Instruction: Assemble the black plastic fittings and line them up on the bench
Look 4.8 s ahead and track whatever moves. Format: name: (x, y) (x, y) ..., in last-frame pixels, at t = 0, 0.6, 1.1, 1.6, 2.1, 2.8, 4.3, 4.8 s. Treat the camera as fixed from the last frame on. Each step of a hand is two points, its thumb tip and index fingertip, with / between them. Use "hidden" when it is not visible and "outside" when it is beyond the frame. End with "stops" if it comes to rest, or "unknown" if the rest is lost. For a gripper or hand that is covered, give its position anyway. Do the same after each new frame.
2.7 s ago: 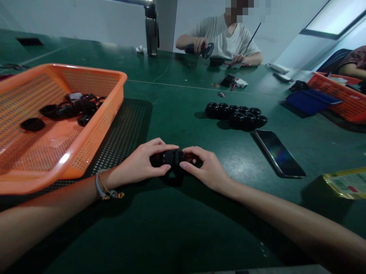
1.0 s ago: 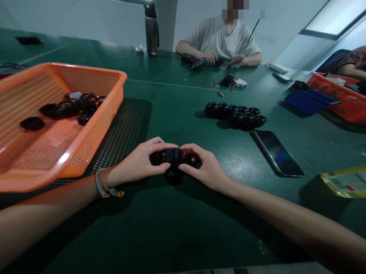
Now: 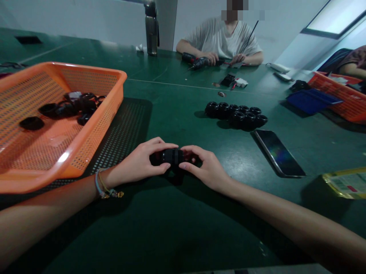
black plastic fitting: (173, 157) (173, 157) (174, 157) (175, 159) (175, 159) (177, 161) stops
left hand: (169, 164)/(178, 149) (169, 164)/(178, 149) (170, 165)/(178, 149) (172, 165)/(178, 152) (174, 167)/(178, 152) (175, 170)/(178, 154) (178, 175)/(177, 157) (179, 173)/(180, 151)
right hand: (178, 165)/(176, 155) (178, 164)/(177, 156) (180, 162)/(178, 157) (178, 171)/(175, 152) (177, 168)/(175, 154) (178, 169)/(175, 157) (180, 172)/(176, 158) (183, 172)/(179, 156)

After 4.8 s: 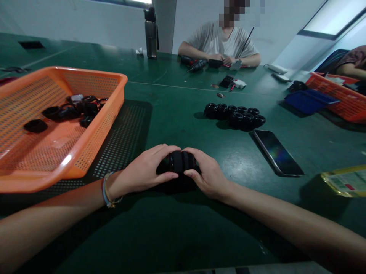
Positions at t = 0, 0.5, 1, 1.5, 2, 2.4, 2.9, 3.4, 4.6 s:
black plastic fitting: (180, 161) (180, 165) (180, 166) (179, 162) (171, 142) (171, 143) (175, 145) (176, 146) (174, 144)
left hand: (180, 173)/(180, 152) (179, 177)/(179, 159) (183, 181)/(178, 160) (181, 172)/(180, 154) (167, 123)/(168, 146) (165, 130)/(171, 147) (165, 131)/(170, 145) (171, 136)/(170, 144) (168, 129)/(171, 147)
right hand: (183, 171)/(179, 156) (182, 178)/(179, 157) (184, 180)/(180, 160) (187, 155)/(181, 154) (178, 137)/(174, 139) (177, 137)/(175, 142) (182, 135)/(179, 142) (183, 134)/(181, 146) (181, 138)/(177, 142)

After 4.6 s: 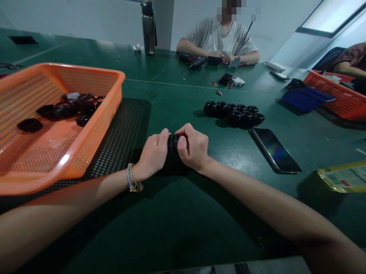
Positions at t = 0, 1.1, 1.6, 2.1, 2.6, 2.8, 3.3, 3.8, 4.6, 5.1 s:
left hand: (167, 128)/(170, 146) (169, 136)/(172, 145) (171, 137)/(172, 145) (169, 131)/(173, 150) (165, 134)/(174, 149) (166, 135)/(174, 150) (165, 135)/(174, 148) (167, 136)/(172, 146) (171, 130)/(170, 151) (168, 133)/(170, 154)
right hand: (180, 136)/(176, 141) (184, 137)/(180, 145) (184, 136)/(179, 145) (182, 145)/(175, 145) (180, 146)/(174, 147) (180, 144)/(175, 147) (182, 141)/(176, 145) (184, 138)/(178, 144) (180, 148)/(174, 144) (179, 150)/(173, 149)

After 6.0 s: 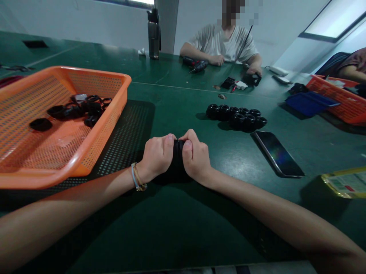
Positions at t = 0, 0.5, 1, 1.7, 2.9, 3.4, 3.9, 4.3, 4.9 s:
right hand: (186, 141)/(181, 146) (187, 139)/(181, 144) (185, 150)/(177, 145) (185, 147)/(179, 149) (185, 138)/(180, 141) (183, 152)/(176, 147) (183, 146)/(178, 149) (186, 137)/(181, 143) (185, 135)/(180, 141)

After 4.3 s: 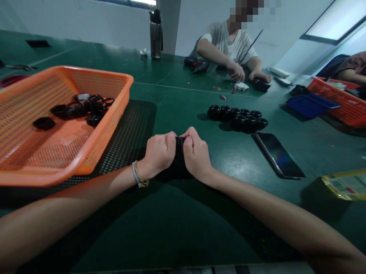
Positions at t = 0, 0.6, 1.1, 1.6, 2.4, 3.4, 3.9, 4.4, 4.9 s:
black plastic fitting: (180, 145) (180, 144) (181, 150) (178, 148) (180, 144) (179, 148) (179, 144) (180, 143) (178, 135)
left hand: (172, 133)/(177, 146) (175, 133)/(175, 146) (180, 133)/(178, 150) (171, 133)/(176, 154) (173, 133)/(177, 147) (171, 133)/(175, 152) (172, 131)/(176, 145) (173, 131)/(177, 142) (178, 129)/(173, 123)
right hand: (188, 137)/(183, 143) (187, 135)/(182, 141) (187, 151)/(179, 147) (187, 144)/(180, 148) (187, 136)/(183, 143) (186, 145)/(178, 147) (187, 135)/(183, 142) (186, 133)/(182, 141) (173, 144)/(176, 129)

